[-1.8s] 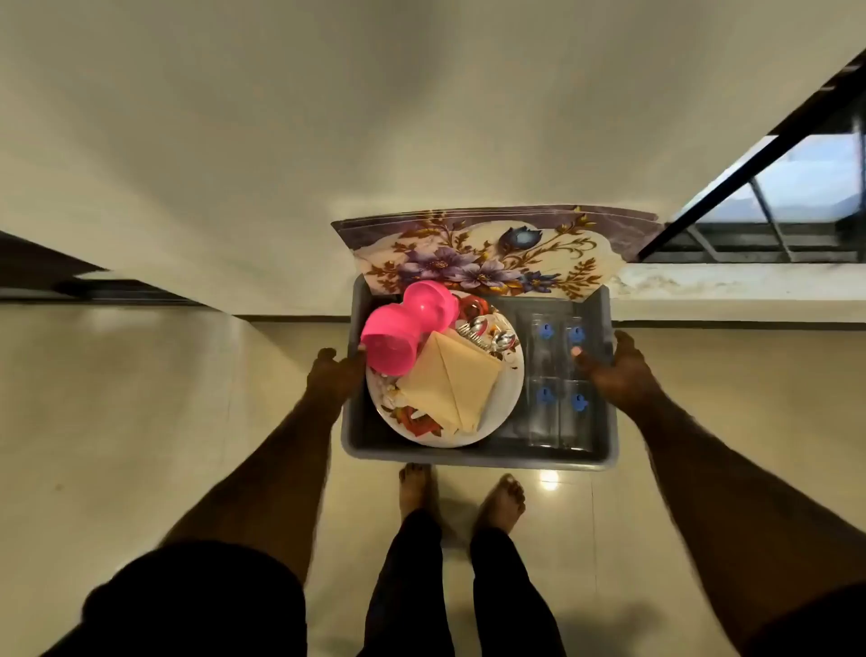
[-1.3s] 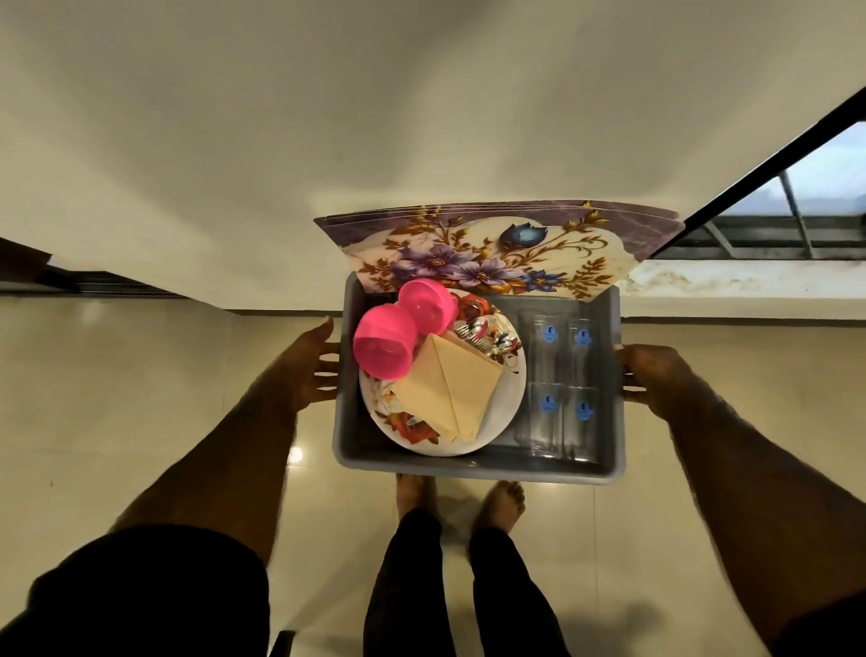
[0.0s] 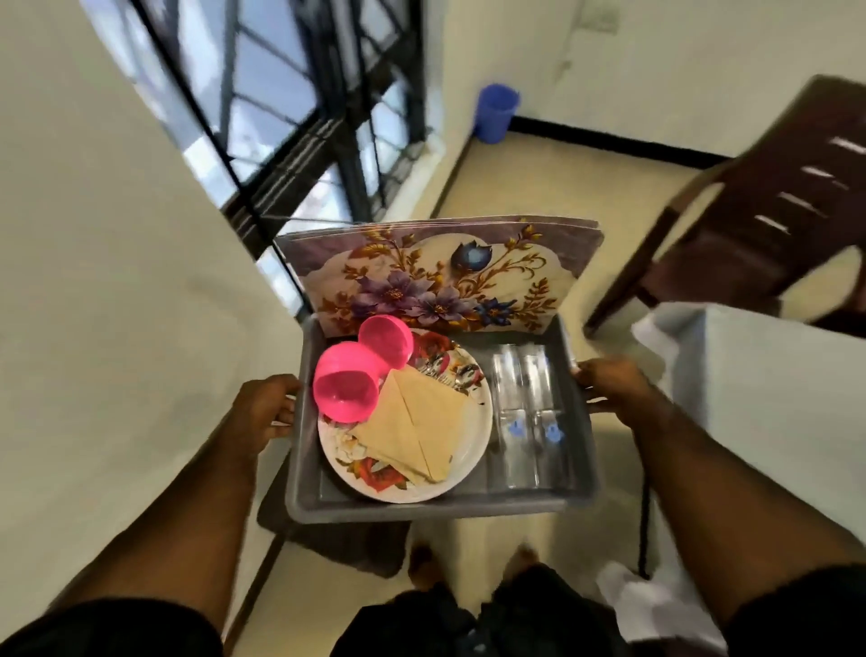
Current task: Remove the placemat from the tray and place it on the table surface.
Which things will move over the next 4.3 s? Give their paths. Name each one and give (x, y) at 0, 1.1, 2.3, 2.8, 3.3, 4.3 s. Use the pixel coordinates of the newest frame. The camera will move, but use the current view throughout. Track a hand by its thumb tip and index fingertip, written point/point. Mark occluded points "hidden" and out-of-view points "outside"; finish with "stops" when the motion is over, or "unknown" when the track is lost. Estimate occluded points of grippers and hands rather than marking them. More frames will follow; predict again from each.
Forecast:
gray plastic tray with dishes: (442, 420) outside outside stops
floral placemat: (440, 278) outside outside outside outside outside
left hand: (302, 390)/(305, 399) outside outside outside outside outside
right hand: (573, 379)/(575, 383) outside outside outside outside outside

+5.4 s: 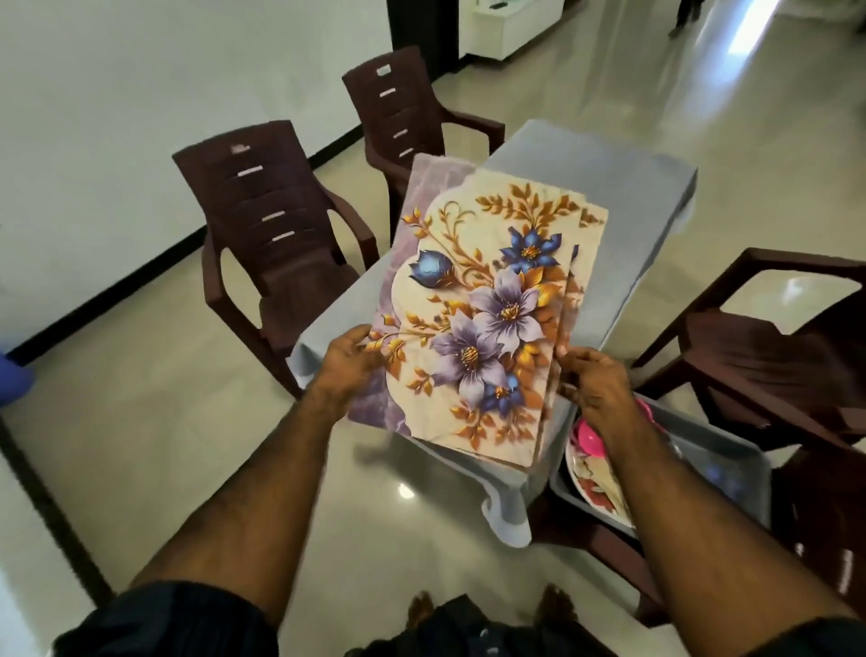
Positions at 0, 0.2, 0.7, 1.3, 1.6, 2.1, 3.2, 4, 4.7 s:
floral placemat: (467, 314) (464, 334) (463, 340) (465, 331) (467, 327) (484, 284) (443, 177) (375, 240) (405, 302)
left hand: (393, 347)/(394, 342) (402, 344)/(400, 341) (424, 345)/(414, 344) (428, 315)/(423, 312) (431, 314)/(426, 311) (435, 252)/(445, 247) (380, 220)/(379, 226) (315, 231)/(320, 226) (302, 208)/(298, 207)
right hand: (556, 359)/(557, 359) (548, 378)/(546, 367) (552, 373)/(556, 371) (574, 393)/(572, 396) (574, 386)/(572, 387) (519, 247)/(524, 230) (500, 214)/(503, 204) (431, 267)/(436, 269) (448, 330)/(461, 333)

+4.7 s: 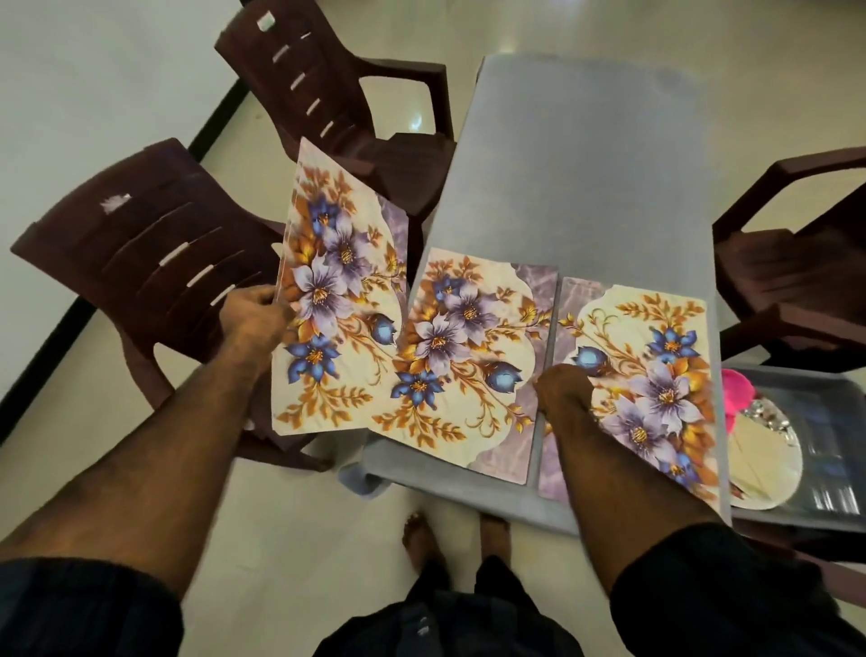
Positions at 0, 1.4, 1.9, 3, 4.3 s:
floral placemat: (338, 301) outside outside outside outside
left hand: (305, 302)/(294, 299) outside outside outside outside
right hand: (545, 386)/(557, 381) outside outside outside outside

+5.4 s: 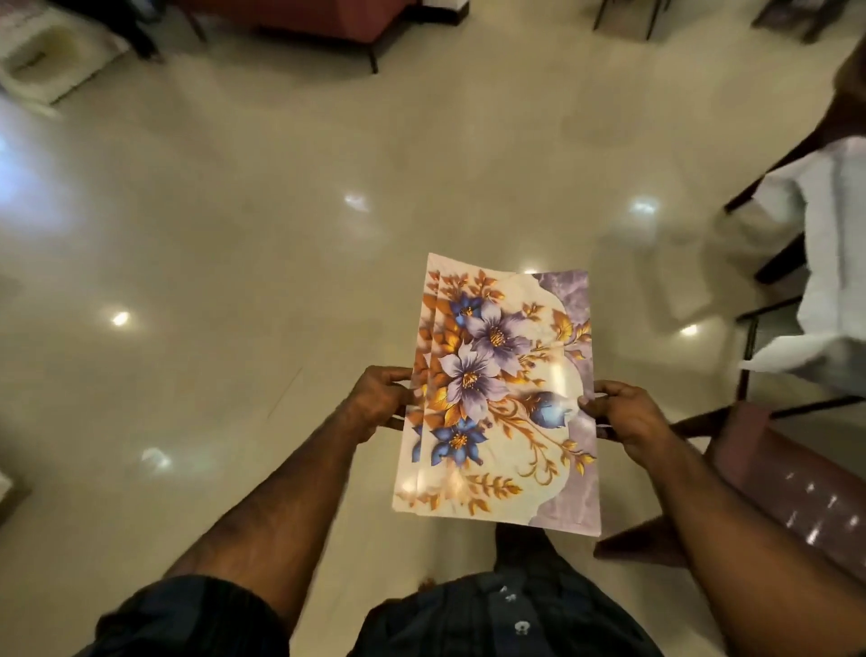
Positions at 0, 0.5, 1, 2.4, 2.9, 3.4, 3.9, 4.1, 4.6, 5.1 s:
floral placemat: (506, 397) (641, 253) (783, 201) outside stops
floral placemat: hidden (598, 197) (741, 113) outside outside outside outside outside outside outside
left hand: (416, 394)/(429, 381) (567, 209)/(576, 202) (705, 105)/(710, 101) outside outside outside outside outside outside outside
right hand: (579, 408)/(580, 393) (722, 259)/(720, 254) (832, 213)/(841, 216) outside outside outside outside outside outside outside

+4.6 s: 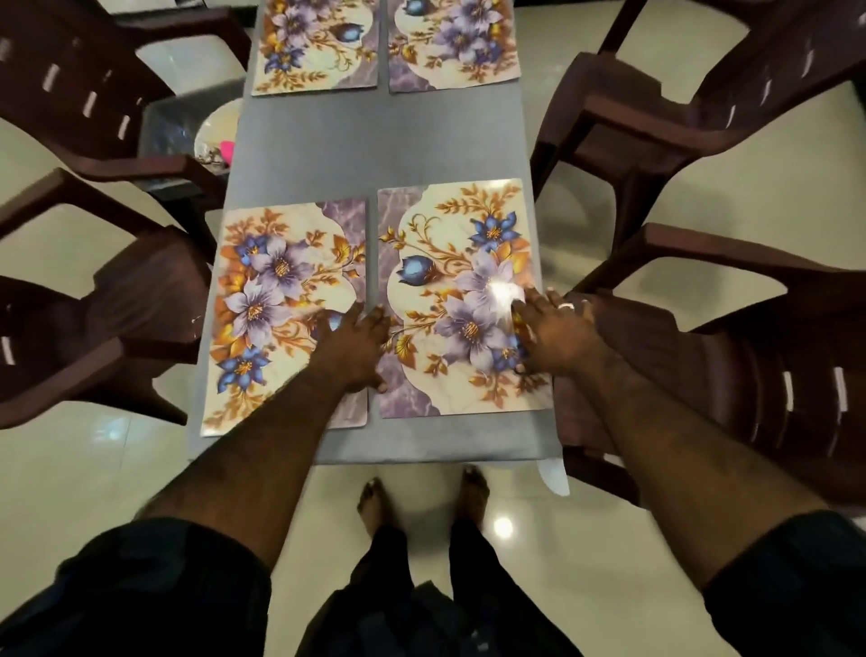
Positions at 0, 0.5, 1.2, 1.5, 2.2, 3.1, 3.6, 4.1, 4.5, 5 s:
floral placemat: (288, 312) (288, 312) (296, 314) (307, 295) (318, 283) (312, 306) (321, 273) (326, 289) (322, 291) (337, 302)
floral placemat: (460, 295) (463, 323) (473, 320) stops
left hand: (389, 387)/(388, 315) (389, 413)/(387, 338) (229, 407)/(226, 347) (224, 373)/(224, 313) (212, 380)/(218, 306) (196, 407)/(194, 341) (210, 377)/(212, 309) (206, 398)/(209, 325) (194, 399)/(184, 322) (67, 576)/(30, 495)
right hand: (516, 367)/(517, 300) (515, 401)/(520, 331) (354, 391)/(353, 345) (342, 362)/(345, 309) (343, 368)/(346, 296) (333, 407)/(337, 335) (343, 371)/(345, 301) (340, 400)/(345, 328) (324, 405)/(334, 332) (140, 533)/(144, 452)

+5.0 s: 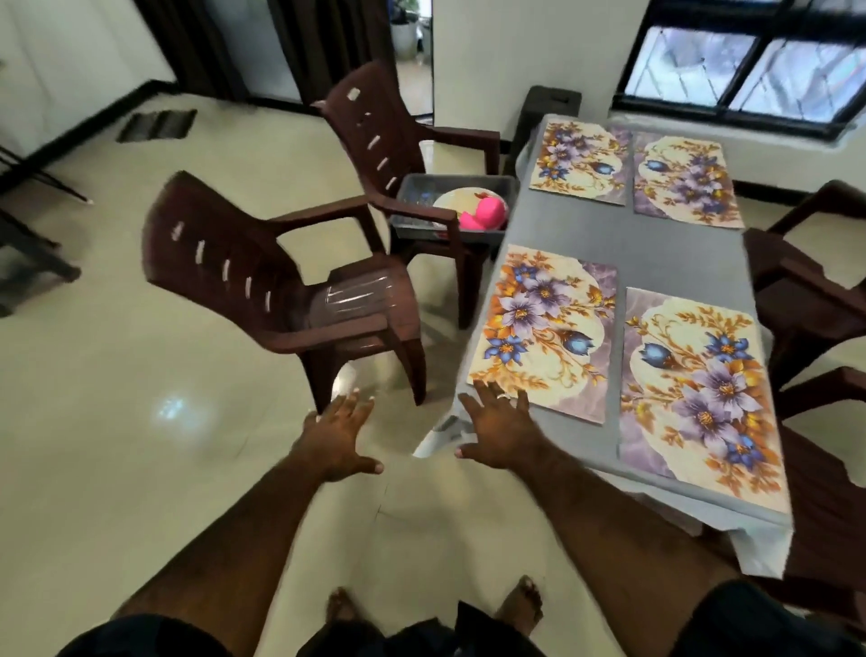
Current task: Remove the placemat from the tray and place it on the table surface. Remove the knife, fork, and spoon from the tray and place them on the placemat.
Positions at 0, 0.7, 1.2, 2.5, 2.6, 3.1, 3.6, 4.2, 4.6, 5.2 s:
left hand: (384, 463)/(369, 393) (93, 560)/(80, 540) outside (120, 139)/(119, 143) (143, 128)/(142, 132) (265, 57)/(266, 60) (350, 40)/(353, 44) (472, 29)/(484, 35) (526, 54)/(542, 64) (613, 99)/(626, 113)
right hand: (454, 448)/(462, 391) (210, 487)/(220, 445) (109, 358)/(122, 341) (211, 124)/(232, 129) (229, 120)/(248, 125) (293, 113)/(308, 124) (383, 57)/(399, 69) (459, 57)/(469, 83) (510, 84)/(516, 107) (560, 107)/(559, 129)

